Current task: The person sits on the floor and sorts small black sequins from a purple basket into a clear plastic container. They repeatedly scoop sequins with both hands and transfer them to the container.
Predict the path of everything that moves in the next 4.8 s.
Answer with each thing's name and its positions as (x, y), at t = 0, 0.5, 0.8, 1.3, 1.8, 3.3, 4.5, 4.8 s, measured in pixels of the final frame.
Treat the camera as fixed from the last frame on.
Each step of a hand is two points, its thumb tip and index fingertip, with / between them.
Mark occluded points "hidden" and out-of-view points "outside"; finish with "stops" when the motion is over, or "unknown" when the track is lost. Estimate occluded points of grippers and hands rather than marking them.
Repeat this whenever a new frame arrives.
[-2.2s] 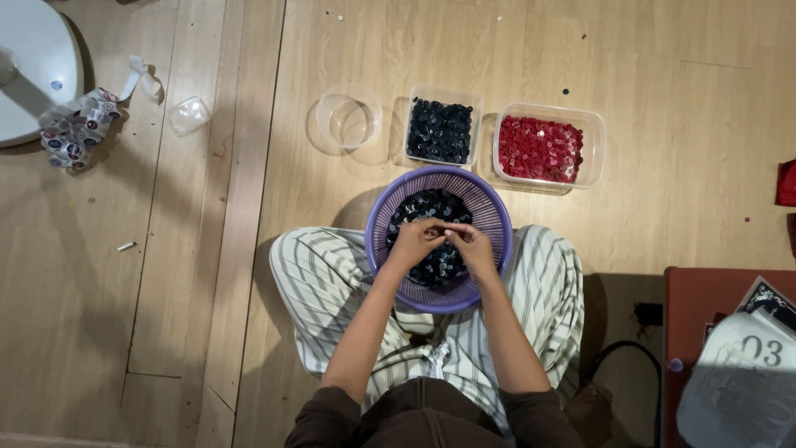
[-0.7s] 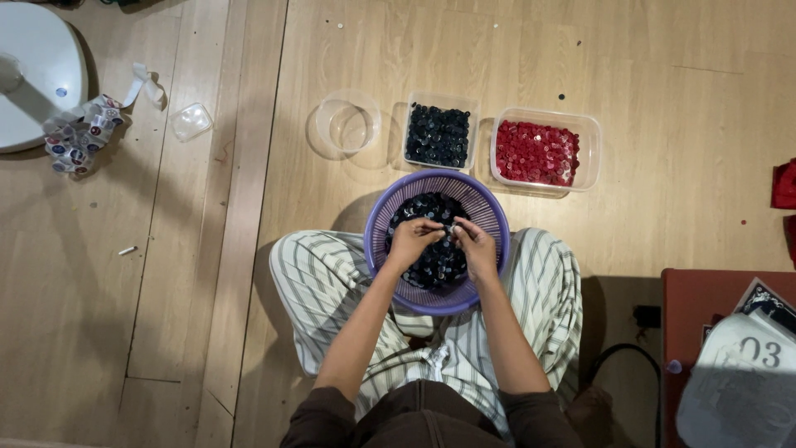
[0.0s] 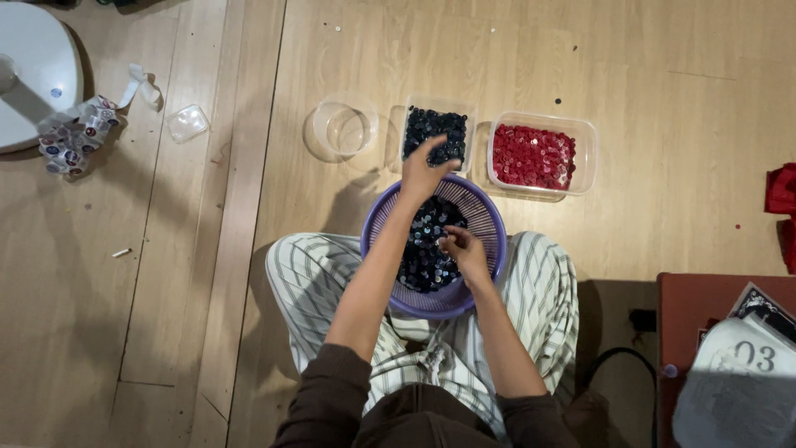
handful of black sequins: hidden hidden hidden hidden (425, 268) (447, 240) stops
left hand: (462, 164)/(447, 138) (431, 228)/(428, 208) (432, 233)/(429, 214) (432, 238)/(428, 216) (418, 291)/(421, 249) (413, 218)/(417, 221) (447, 242)/(447, 235) (442, 239)/(442, 231)
right hand: (439, 237)/(445, 228) (448, 184)/(464, 166) (444, 153)/(461, 118) (451, 158)/(461, 136) (429, 282)/(432, 264) (468, 226)/(440, 219) (462, 229)/(438, 223) (461, 229)/(439, 221)

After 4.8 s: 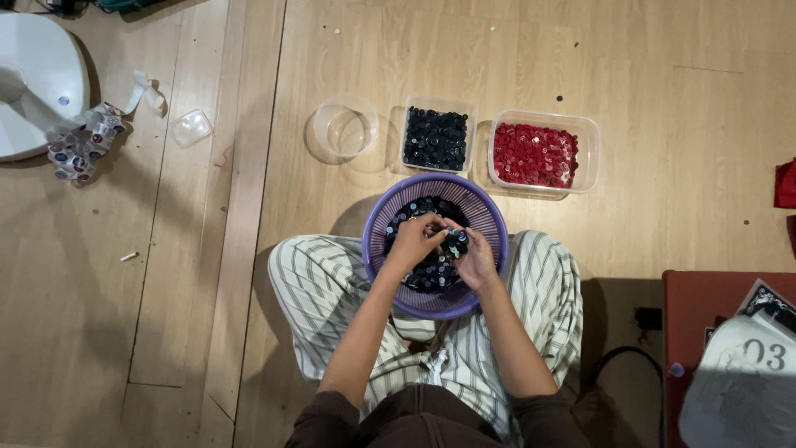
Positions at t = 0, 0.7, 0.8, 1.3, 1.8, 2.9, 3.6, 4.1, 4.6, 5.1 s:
handful of black sequins: hidden hidden hidden hidden hidden hidden hidden (432, 275) (444, 234) (454, 234)
left hand: (447, 236)/(447, 228) (456, 172)/(450, 147) (458, 181)/(454, 160) (445, 240)/(451, 226) (446, 237)/(450, 226) (457, 168)/(442, 136) (426, 274)/(421, 237) (428, 289)/(428, 273) (430, 220)/(433, 219) (444, 232)/(440, 210)
right hand: (467, 226)/(445, 218) (472, 224)/(446, 215) (475, 225)/(448, 216) (478, 225)/(450, 217) (476, 220)/(447, 215) (482, 219)/(447, 211) (430, 269)/(434, 245) (436, 290)/(433, 275) (452, 231)/(450, 218) (466, 219)/(446, 210)

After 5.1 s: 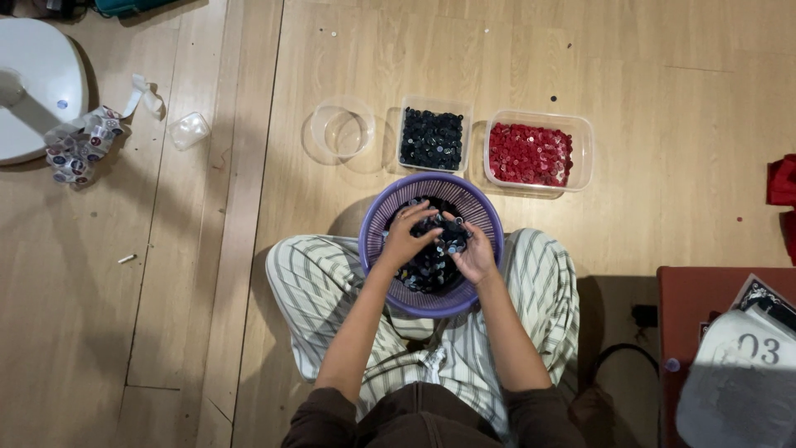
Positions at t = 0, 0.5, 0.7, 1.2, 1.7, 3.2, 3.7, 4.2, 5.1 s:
left hand: (441, 231)/(437, 210) (447, 243)/(447, 223) (446, 238)/(450, 229) (440, 238)/(440, 228) (443, 186)/(439, 183) (442, 168)/(436, 158) (448, 221)/(450, 212) (456, 254)/(462, 235) (454, 252)/(461, 241)
right hand: (464, 219)/(443, 210) (466, 226)/(451, 222) (463, 221)/(445, 218) (467, 222)/(446, 212) (469, 222)/(446, 211) (442, 243)/(445, 219) (454, 238)/(448, 218) (470, 226)/(453, 216) (466, 225)/(448, 217)

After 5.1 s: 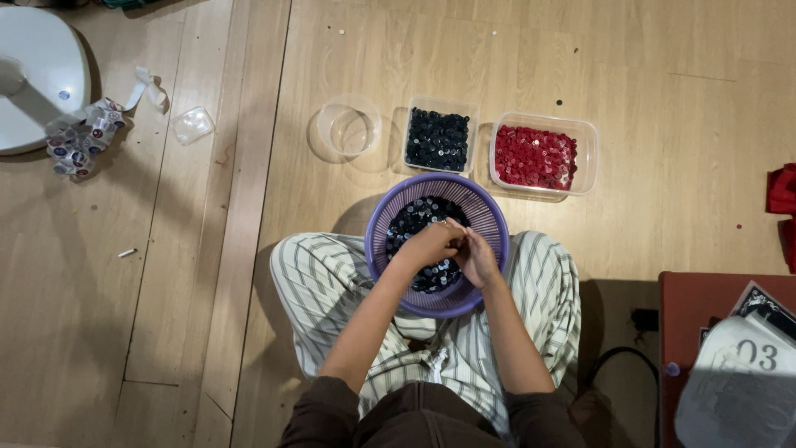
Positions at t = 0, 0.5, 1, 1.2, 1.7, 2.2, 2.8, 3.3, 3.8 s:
handful of black sequins: hidden hidden hidden hidden (429, 282) (436, 232) (450, 239) stops
left hand: (456, 252)/(463, 242) (457, 221)/(455, 207) (435, 182)/(433, 176) (429, 229)/(425, 217) (422, 298)/(424, 282) (416, 220)/(418, 222) (440, 238)/(438, 216) (444, 246)/(447, 232) (440, 235)/(438, 222)
right hand: (470, 226)/(451, 217) (452, 260)/(441, 231) (435, 250)/(438, 244) (442, 271)/(439, 246) (430, 300)/(431, 289) (446, 237)/(443, 230) (471, 225)/(448, 219) stops

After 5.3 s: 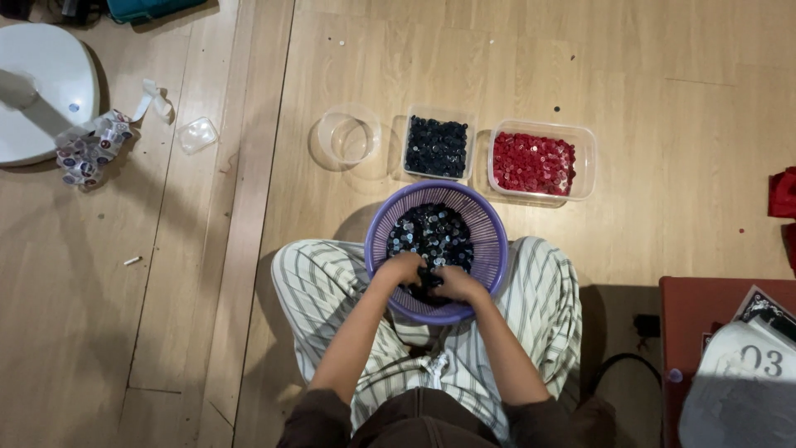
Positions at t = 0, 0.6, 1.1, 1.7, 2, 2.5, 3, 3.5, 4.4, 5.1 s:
handful of black sequins: (428, 277) (436, 249) (437, 251) (441, 255) (445, 251) (449, 255) (450, 251) (442, 242) hidden hidden
handful of black sequins: hidden hidden hidden hidden hidden hidden hidden hidden (430, 274) (440, 246)
left hand: (421, 286)/(424, 272) (423, 243)/(426, 236) (443, 257)/(445, 240) (432, 248)/(427, 237) (433, 254)/(434, 239) (445, 259)/(449, 245) (440, 244)/(441, 235) (433, 234)/(438, 229) (428, 272)/(425, 248) (437, 237)/(438, 230)
right hand: (434, 294)/(432, 282) (444, 251)/(442, 242) (445, 251)/(439, 248) (445, 257)/(437, 241) (455, 249)/(443, 231) (456, 249)/(444, 231) (463, 245)/(449, 229) (456, 248)/(447, 231) (437, 288)/(435, 265) (446, 256)/(446, 243)

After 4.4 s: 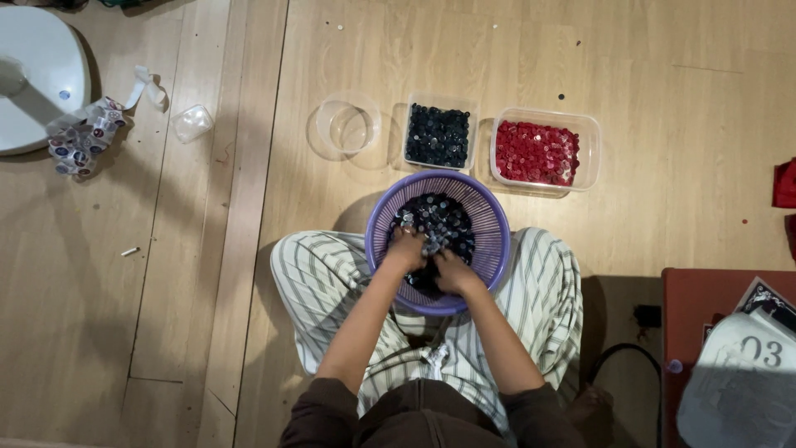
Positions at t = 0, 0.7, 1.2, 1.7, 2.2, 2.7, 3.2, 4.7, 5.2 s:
handful of black sequins: (429, 265) (439, 238) (443, 234) (445, 240) (446, 244) (449, 243) (447, 240) stops
left hand: (427, 263)/(424, 239) (436, 229)/(437, 221) (433, 217)/(437, 210) (447, 245)/(450, 228) (442, 244)/(445, 236) (446, 241)/(444, 233) (441, 238)/(431, 229) (441, 233)/(442, 225) (445, 246)/(447, 238)
right hand: (435, 280)/(434, 257) (445, 247)/(445, 235) (454, 238)/(447, 220) (457, 243)/(449, 226) (450, 244)/(441, 228) (453, 240)/(444, 221) (456, 243)/(448, 219) (448, 252)/(449, 213) (449, 244)/(448, 217)

